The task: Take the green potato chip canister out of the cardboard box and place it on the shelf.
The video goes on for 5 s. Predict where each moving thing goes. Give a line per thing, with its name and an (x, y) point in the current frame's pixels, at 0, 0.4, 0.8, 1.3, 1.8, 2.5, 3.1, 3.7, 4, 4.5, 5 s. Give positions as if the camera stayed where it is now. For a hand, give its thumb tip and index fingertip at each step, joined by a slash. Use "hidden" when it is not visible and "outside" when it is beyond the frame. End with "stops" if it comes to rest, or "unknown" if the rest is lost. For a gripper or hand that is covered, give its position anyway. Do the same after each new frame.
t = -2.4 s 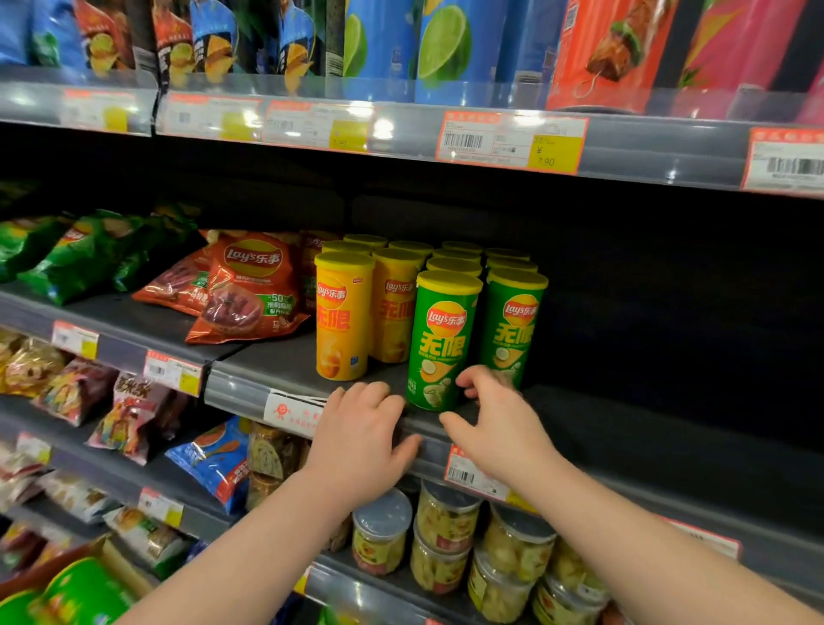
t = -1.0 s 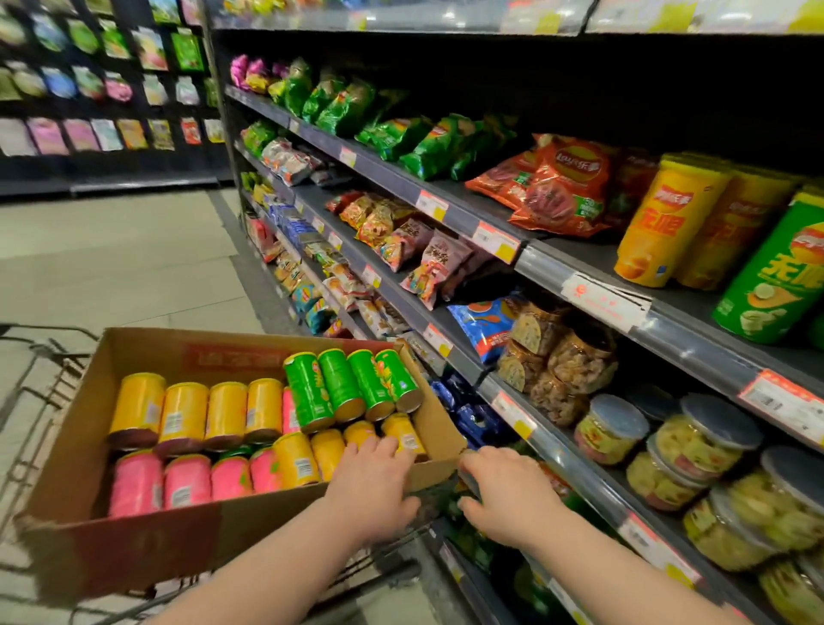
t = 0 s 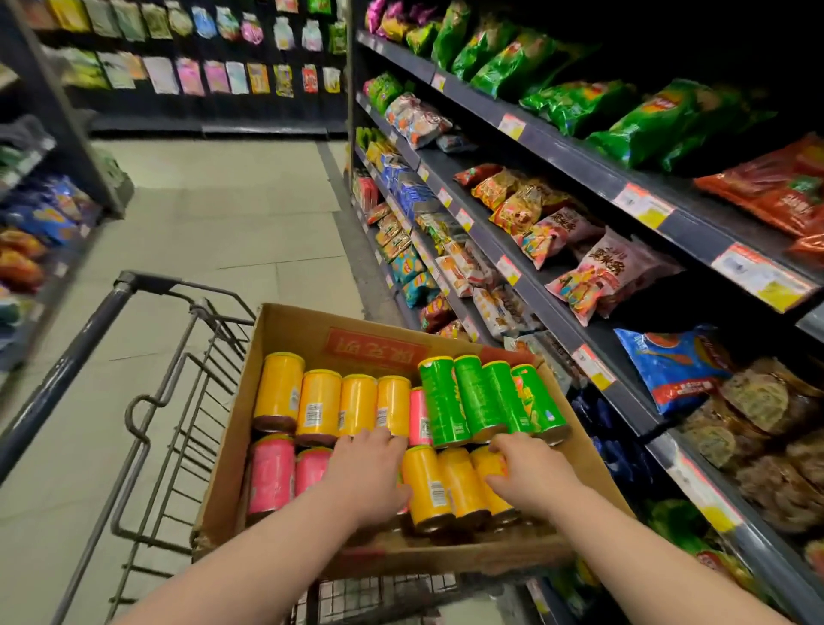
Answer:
green Lay's chip canister: (443, 401) (443, 401) (442, 400) (431, 411) (426, 409) (428, 430) (559, 521) outside outside outside outside
green Lay's chip canister: (479, 397) (479, 397) (471, 395) (460, 407) (462, 412) (486, 436) (643, 544) outside outside outside outside
left hand: (413, 482)/(405, 435) (440, 437)/(426, 398) (453, 418)/(428, 383) (450, 413)/(421, 407) (444, 414)/(416, 402) (455, 445)/(421, 418) (608, 564)/(556, 494) outside outside outside outside
right hand: (486, 470)/(486, 440) (484, 418)/(487, 399) (471, 402)/(488, 377) (455, 404)/(476, 387) (447, 413)/(474, 400) (459, 436)/(497, 417) (605, 534)/(668, 524) outside outside unknown

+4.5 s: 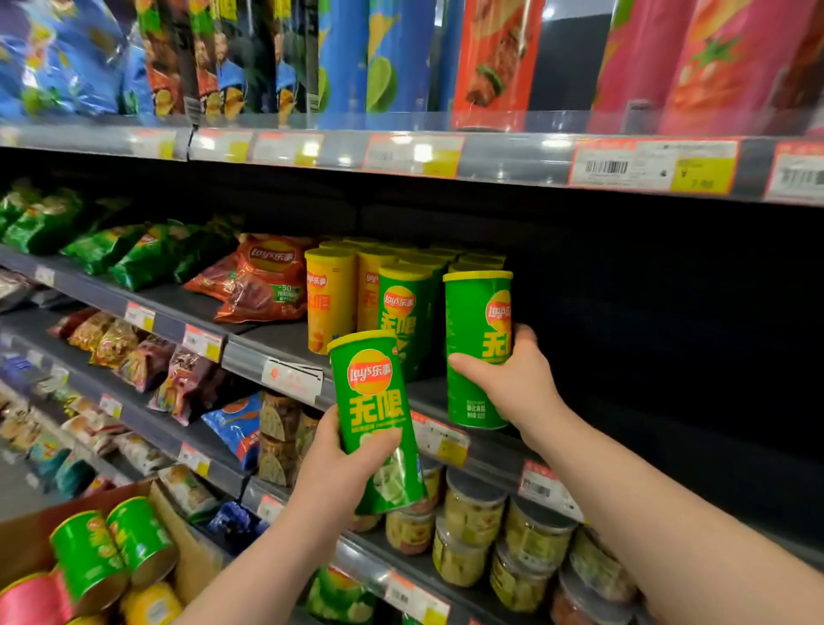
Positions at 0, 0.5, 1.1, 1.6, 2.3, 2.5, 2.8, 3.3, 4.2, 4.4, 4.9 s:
green Lay's chip canister: (376, 421) (356, 372) (375, 365) (454, 365) (522, 340) (521, 334) (517, 328) (517, 325) (524, 332) (524, 332) hidden
green Lay's chip canister: (478, 348) (455, 341) (454, 335) stops
left hand: (403, 429)/(377, 402) (384, 382)/(365, 364) (406, 382)/(386, 357) (486, 389)/(459, 345) (450, 431)/(439, 426) (450, 430)/(442, 425) (449, 430)/(441, 427) (448, 427)/(440, 423) (394, 548)/(375, 515) (355, 585)/(336, 555) outside/(171, 597)
right hand: (448, 357)/(491, 331) (421, 358)/(480, 324) (432, 368)/(469, 342) (481, 347)/(478, 350) (509, 351)/(531, 331) (508, 352)/(538, 327) (508, 344)/(536, 321) (505, 368)/(527, 348) (427, 519)/(430, 510) (386, 549)/(385, 523) (218, 608)/(226, 572)

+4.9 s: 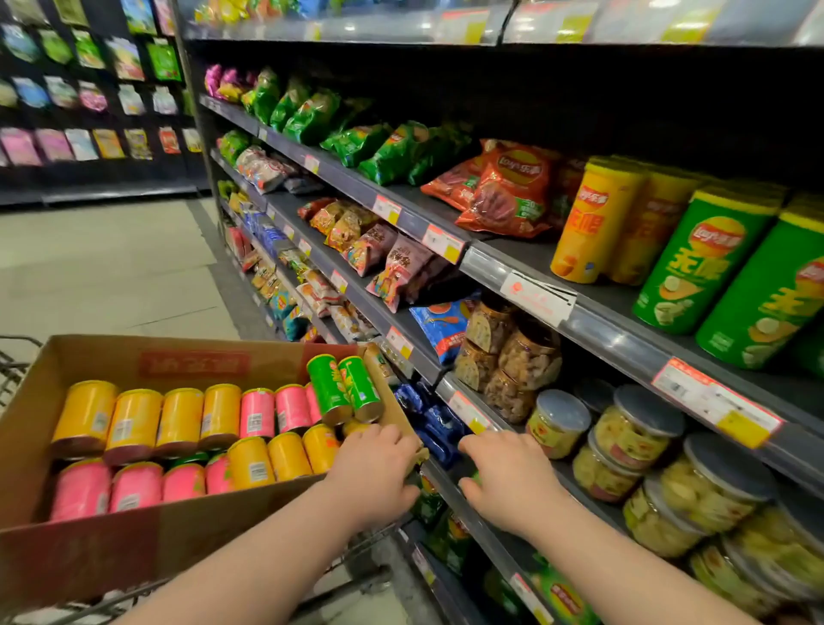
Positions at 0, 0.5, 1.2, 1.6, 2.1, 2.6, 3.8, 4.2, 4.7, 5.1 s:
green Lay's chip canister: (330, 388) (330, 388) (330, 388) (330, 388) (319, 390) (318, 389) (302, 374) (365, 373) (580, 365) (702, 360)
green Lay's chip canister: (360, 388) (360, 388) (360, 388) (360, 388) (348, 391) (351, 392) (345, 375) (415, 384) (672, 392) outside
left hand: (419, 482)/(413, 443) (276, 457)/(279, 425) (268, 425)/(264, 405) (313, 406)/(306, 386) (332, 392)/(313, 392) (330, 393)/(316, 395) (309, 391)/(305, 379) (369, 393)/(368, 380) (601, 400)/(582, 370) (733, 394)/(706, 362)
right hand: (458, 468)/(459, 443) (320, 446)/(331, 426) (338, 401)/(343, 386) (352, 396)/(357, 380) (339, 397)/(358, 379) (336, 398)/(360, 389) (326, 385)/(356, 367) (395, 392)/(431, 371) (636, 403)/(687, 370) outside

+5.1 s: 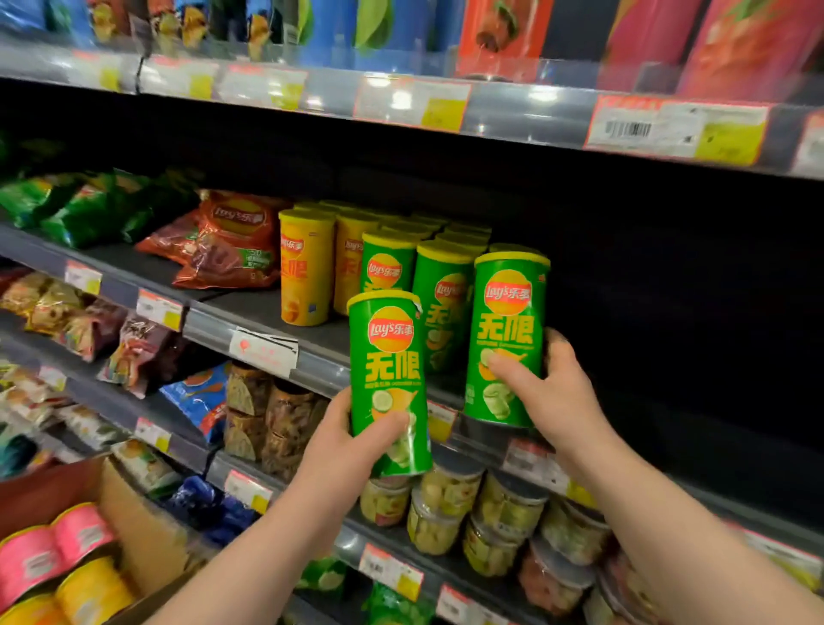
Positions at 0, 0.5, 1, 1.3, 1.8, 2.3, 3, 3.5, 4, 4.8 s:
green Lay's chip canister: (389, 383) (391, 357) (384, 346) (381, 345) (422, 346) (508, 329) (501, 325) stops
green Lay's chip canister: (506, 339) (503, 328) (502, 309) (502, 305) (514, 252) (514, 252) (514, 252) (514, 252) (514, 252) hidden
left hand: (407, 409)/(389, 384) (403, 379)/(392, 356) (402, 364)/(387, 344) (398, 367)/(383, 344) (439, 385)/(430, 347) (486, 384)/(463, 347) (432, 410)/(429, 400) (432, 414)/(428, 399) (424, 439)/(417, 397) (300, 587)/(285, 533)
right hand: (485, 357)/(517, 324) (478, 350)/(523, 312) (480, 335)/(508, 301) (479, 328)/(509, 295) (489, 330)/(489, 326) (491, 347)/(522, 313) (476, 366)/(510, 332) (476, 364)/(510, 337) (473, 411)/(475, 379) (331, 560)/(322, 521)

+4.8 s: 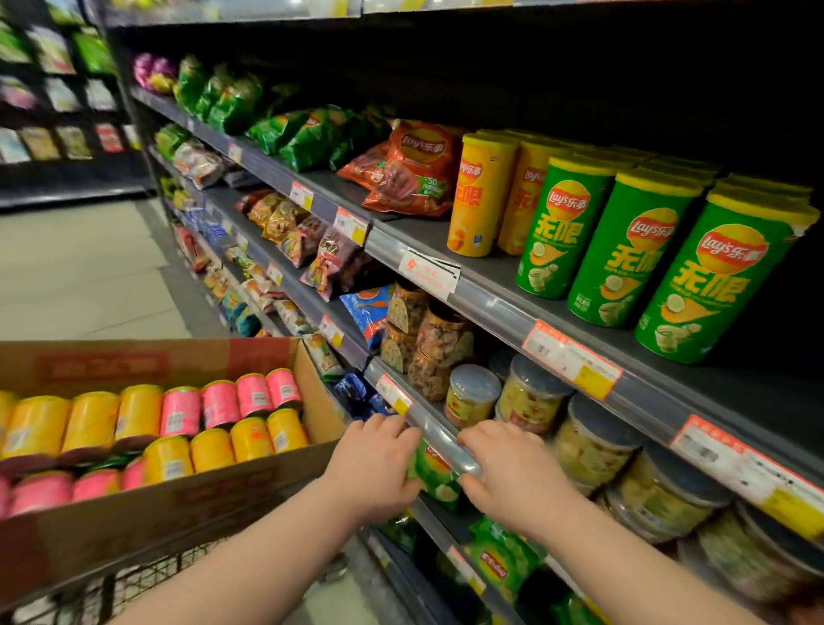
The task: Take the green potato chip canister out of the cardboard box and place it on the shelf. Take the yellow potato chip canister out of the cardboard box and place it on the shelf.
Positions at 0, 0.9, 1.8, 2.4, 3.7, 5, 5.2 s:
short yellow chip canister: (169, 460) (169, 460) (169, 460) (165, 460) (125, 451) (168, 443) (240, 474)
short yellow chip canister: (212, 451) (212, 451) (212, 451) (210, 456) (193, 446) (245, 453) (314, 492)
left hand: (426, 476)/(418, 433) (112, 479)/(125, 444) (112, 469)/(112, 453) (168, 468)/(156, 466) (149, 440)/(124, 454) (178, 436)/(207, 416) (263, 468)/(263, 441)
right hand: (455, 467)/(452, 433) (165, 472)/(187, 446) (190, 454)/(200, 442) (204, 455)/(222, 440) (172, 448)/(208, 428) (220, 441)/(281, 417) (287, 476)/(357, 447)

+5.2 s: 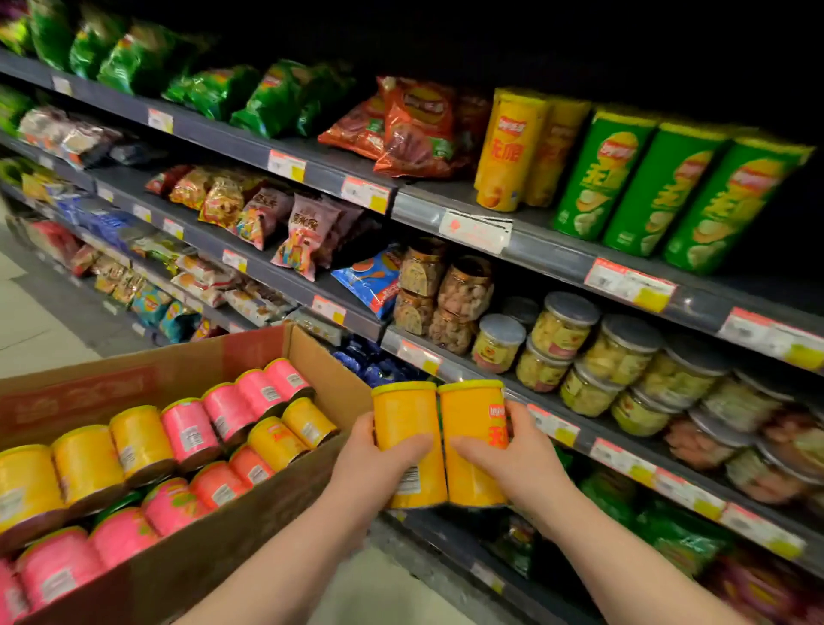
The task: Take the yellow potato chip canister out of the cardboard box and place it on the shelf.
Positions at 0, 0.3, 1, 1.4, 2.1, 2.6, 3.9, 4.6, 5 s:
short yellow chip canister: (409, 443) (593, 488) outside outside (777, 263) (789, 258) outside outside outside
short yellow chip canister: (475, 442) (680, 504) outside outside (819, 237) (777, 227) (771, 225) stops
left hand: (440, 430)/(404, 412) (623, 479)/(577, 445) outside outside outside/(770, 221) outside/(754, 224) outside/(786, 291) outside/(780, 295) outside/(783, 293)
right hand: (449, 434)/(486, 397) (652, 485)/(688, 450) outside outside (789, 238)/outside (765, 251)/(782, 221) outside (823, 273)/outside (817, 272)/outside

